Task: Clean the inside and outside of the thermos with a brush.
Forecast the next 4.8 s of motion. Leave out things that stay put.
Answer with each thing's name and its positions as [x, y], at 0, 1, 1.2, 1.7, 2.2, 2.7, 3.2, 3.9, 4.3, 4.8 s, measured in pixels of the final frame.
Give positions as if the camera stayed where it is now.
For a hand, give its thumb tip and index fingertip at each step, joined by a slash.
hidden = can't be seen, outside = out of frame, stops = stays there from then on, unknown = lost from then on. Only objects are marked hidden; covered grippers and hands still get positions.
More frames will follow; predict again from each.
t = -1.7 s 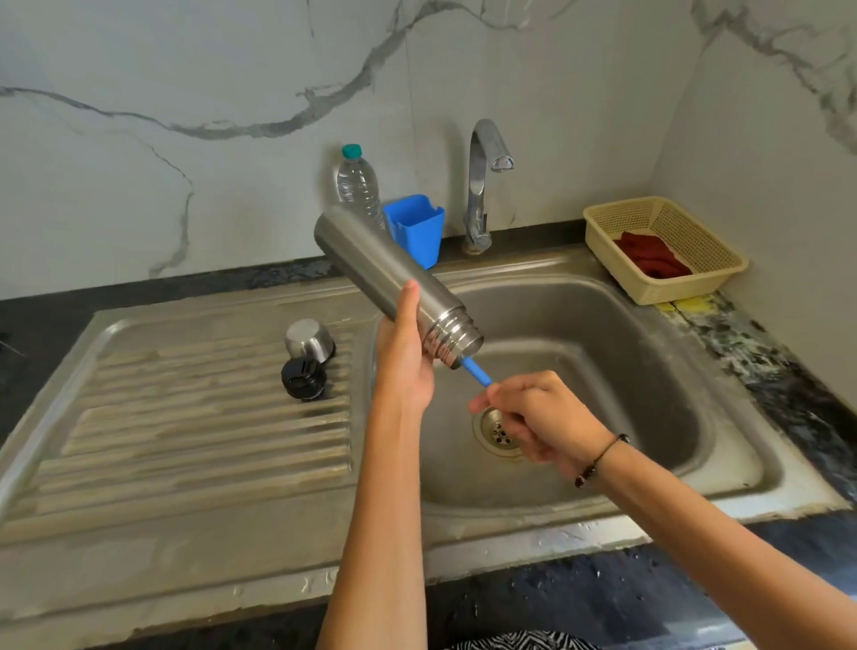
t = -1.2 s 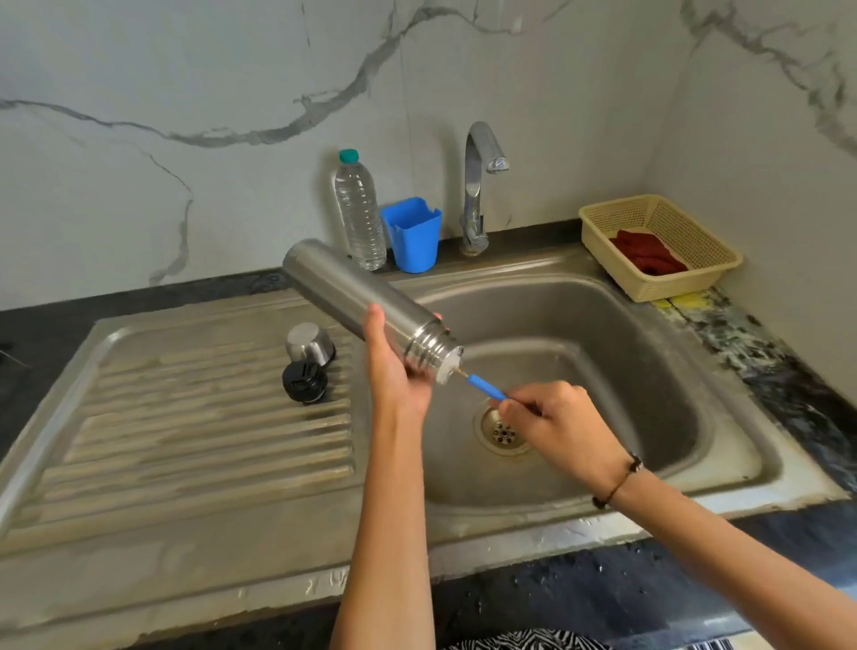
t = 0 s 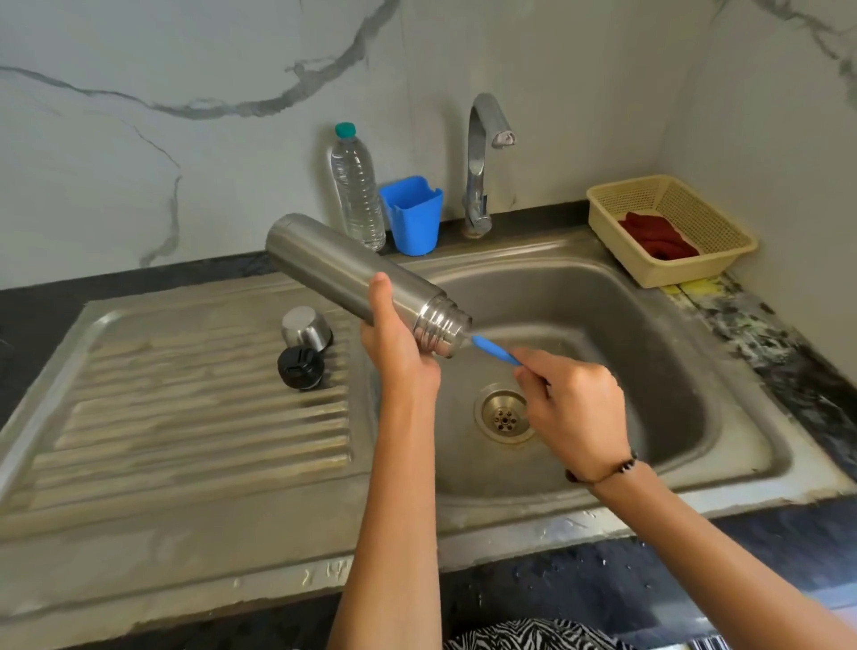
stainless steel thermos: [367, 283] [382, 268] [379, 289] [349, 297] [368, 297] [367, 294] [384, 277] [358, 278] [373, 284] [368, 283]
blue and white bottle brush: [477, 342] [473, 361] [475, 354] [467, 359] [473, 355] [476, 340] [476, 359] [477, 352] [475, 340] [487, 353]
left hand: [388, 275]/[396, 283] [388, 268]/[415, 262] [392, 279]/[415, 282] [368, 285]/[376, 290] [391, 285]/[387, 297] [384, 273]/[390, 288] [378, 269]/[411, 270] [371, 268]/[366, 282] [377, 274]/[371, 288] [371, 279]/[378, 283]
right hand: [527, 368]/[510, 359] [513, 398]/[492, 410] [507, 372]/[497, 391] [527, 397]/[524, 395] [520, 388]/[512, 380] [536, 368]/[526, 367] [513, 389]/[492, 408] [547, 392]/[521, 360] [523, 366]/[506, 355] [548, 385]/[542, 397]

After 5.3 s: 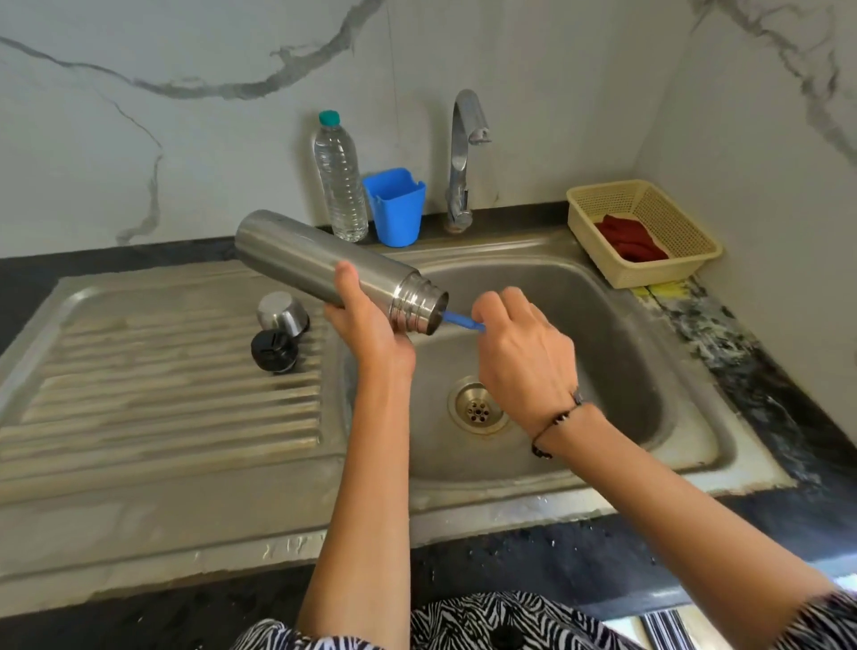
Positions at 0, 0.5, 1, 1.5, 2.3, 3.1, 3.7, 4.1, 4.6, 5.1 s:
stainless steel thermos: [340, 271] [327, 278] [320, 291] [310, 292] [313, 292] [319, 288] [314, 293] [303, 290] [309, 287] [310, 296]
blue and white bottle brush: [450, 318] [463, 372] [478, 336] [517, 389] [520, 344] [532, 389] [526, 396] [519, 378] [534, 364] [535, 362]
left hand: [353, 260]/[352, 270] [334, 278]/[356, 276] [334, 279]/[330, 291] [324, 287]/[334, 284] [329, 270]/[323, 288] [340, 282]/[325, 290] [331, 281]/[325, 291] [325, 278]/[317, 288] [332, 281]/[321, 287] [325, 282]/[319, 292]
right hand: [492, 342]/[487, 329] [501, 397]/[521, 412] [550, 357]/[541, 354] [569, 421]/[580, 443] [572, 358]/[583, 363] [565, 381]/[579, 421] [561, 406]/[563, 432] [561, 370]/[568, 408] [577, 363]/[585, 387] [579, 366]/[597, 389]

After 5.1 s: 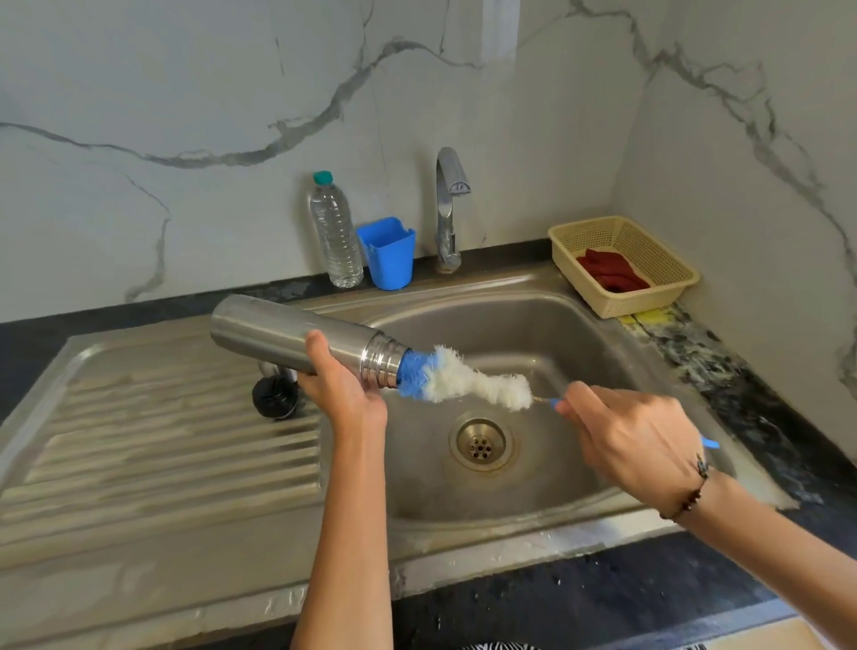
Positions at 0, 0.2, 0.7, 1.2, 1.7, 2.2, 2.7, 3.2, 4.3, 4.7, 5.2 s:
stainless steel thermos: [308, 343] [316, 334] [322, 308] [331, 295] [323, 302] [289, 316] [330, 336] [347, 324] [348, 342] [349, 348] [335, 343]
blue and white bottle brush: [525, 395] [544, 387] [533, 407] [548, 361] [539, 399] [563, 339] [406, 192] [385, 209] [466, 316] [467, 322] [479, 331]
left hand: [322, 329]/[316, 339] [331, 324]/[324, 332] [334, 296]/[330, 311] [345, 281]/[341, 299] [333, 292]/[337, 302] [304, 308]/[302, 319] [326, 337]/[360, 333] [348, 320]/[367, 327] [323, 323]/[371, 325] [322, 327]/[370, 331] [309, 329]/[358, 331]
right hand: [566, 397]/[586, 418] [590, 386]/[600, 385] [563, 414]/[582, 447] [597, 368]/[608, 390] [564, 396]/[584, 431] [601, 348]/[613, 357] [444, 178]/[437, 189] [407, 167]/[411, 177] [483, 329]/[474, 323] [494, 336]/[482, 326] [504, 344]/[492, 338]

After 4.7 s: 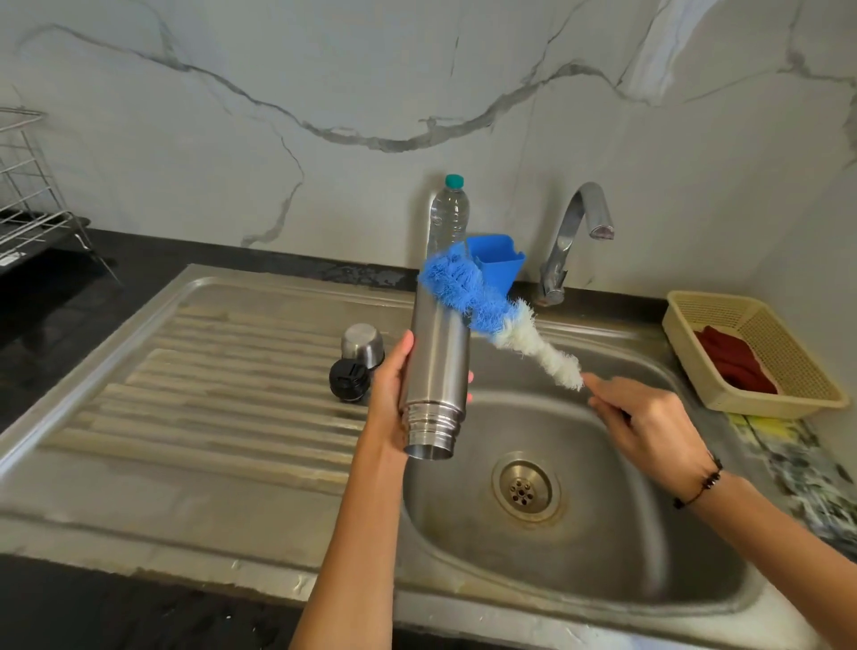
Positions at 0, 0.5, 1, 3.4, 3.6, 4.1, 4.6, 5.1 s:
stainless steel thermos: [438, 359] [427, 351] [429, 354] [422, 371] [436, 371] [431, 363] [438, 357] [438, 356]
blue and white bottle brush: [566, 371] [574, 383] [570, 410] [575, 428] [582, 433] [596, 453] [596, 439] [587, 350]
left hand: [422, 332]/[461, 347] [409, 330]/[450, 344] [407, 333]/[439, 345] [385, 349]/[420, 365] [446, 341]/[449, 346] [412, 346]/[438, 354] [404, 312]/[465, 321] [412, 332]/[463, 340]
right hand: [593, 397]/[580, 380] [599, 408]/[585, 395] [604, 427]/[577, 411] [609, 445]/[584, 427] [616, 448]/[592, 429] [629, 465]/[603, 445] [621, 447]/[601, 446] [617, 377]/[597, 361]

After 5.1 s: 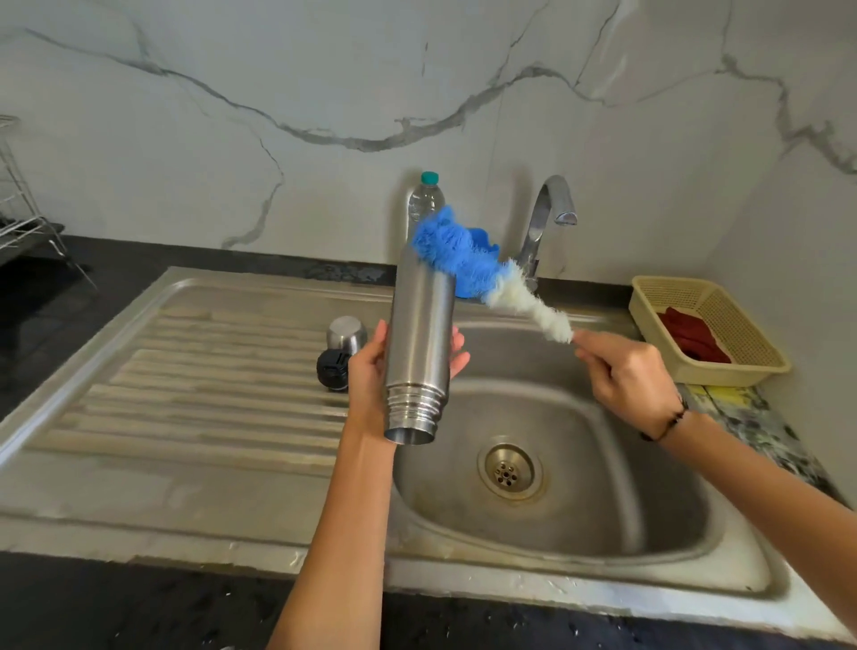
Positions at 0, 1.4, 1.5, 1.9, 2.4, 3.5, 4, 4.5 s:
stainless steel thermos: [420, 338] [412, 334] [415, 337] [423, 336] [417, 330] [437, 346] [423, 343] [415, 341]
blue and white bottle brush: [557, 327] [554, 401] [559, 408] [571, 332] [578, 338] [566, 331] [562, 355] [558, 379]
left hand: [396, 315]/[444, 322] [390, 319]/[423, 315] [381, 306]/[430, 322] [412, 303]/[447, 320] [402, 300]/[446, 317] [422, 320]/[454, 338] [421, 312]/[458, 327] [416, 307]/[455, 313]
right hand: [585, 349]/[567, 337] [581, 409]/[563, 408] [583, 414]/[564, 409] [600, 355]/[582, 342] [603, 355]/[592, 364] [588, 352]/[580, 355] [575, 377]/[568, 380] [569, 402]/[562, 405]

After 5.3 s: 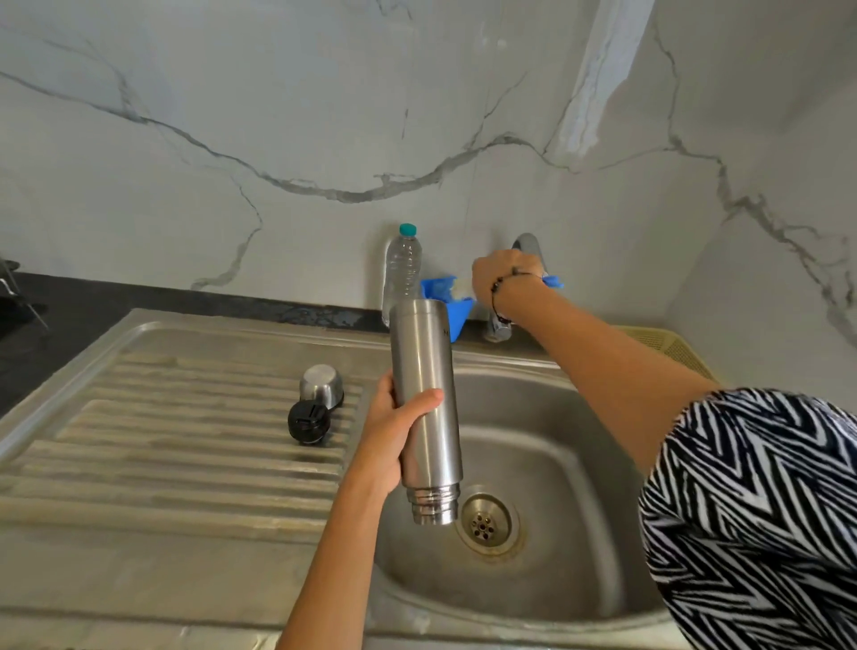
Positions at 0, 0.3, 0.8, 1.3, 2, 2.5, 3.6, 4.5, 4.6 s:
stainless steel thermos: [427, 406] [418, 402] [414, 409] [400, 406] [408, 409] [404, 411] [411, 426] [409, 430] [416, 415]
blue and white bottle brush: [465, 288] [461, 279] [507, 333] [497, 407] [488, 416] [492, 415] [492, 426] [502, 425] [519, 399]
left hand: [444, 397]/[419, 368] [434, 388]/[411, 365] [415, 369]/[406, 369] [403, 363]/[392, 364] [404, 366]/[399, 365] [400, 359]/[397, 367] [379, 356]/[410, 378] [418, 389]/[408, 367] [440, 398]/[414, 363]
right hand: [491, 279]/[490, 276] [488, 267]/[488, 270] [529, 354]/[507, 317] [515, 430]/[506, 389] [504, 449]/[496, 402] [507, 447]/[500, 399] [506, 456]/[496, 411] [515, 453]/[500, 417] [538, 424]/[523, 386]

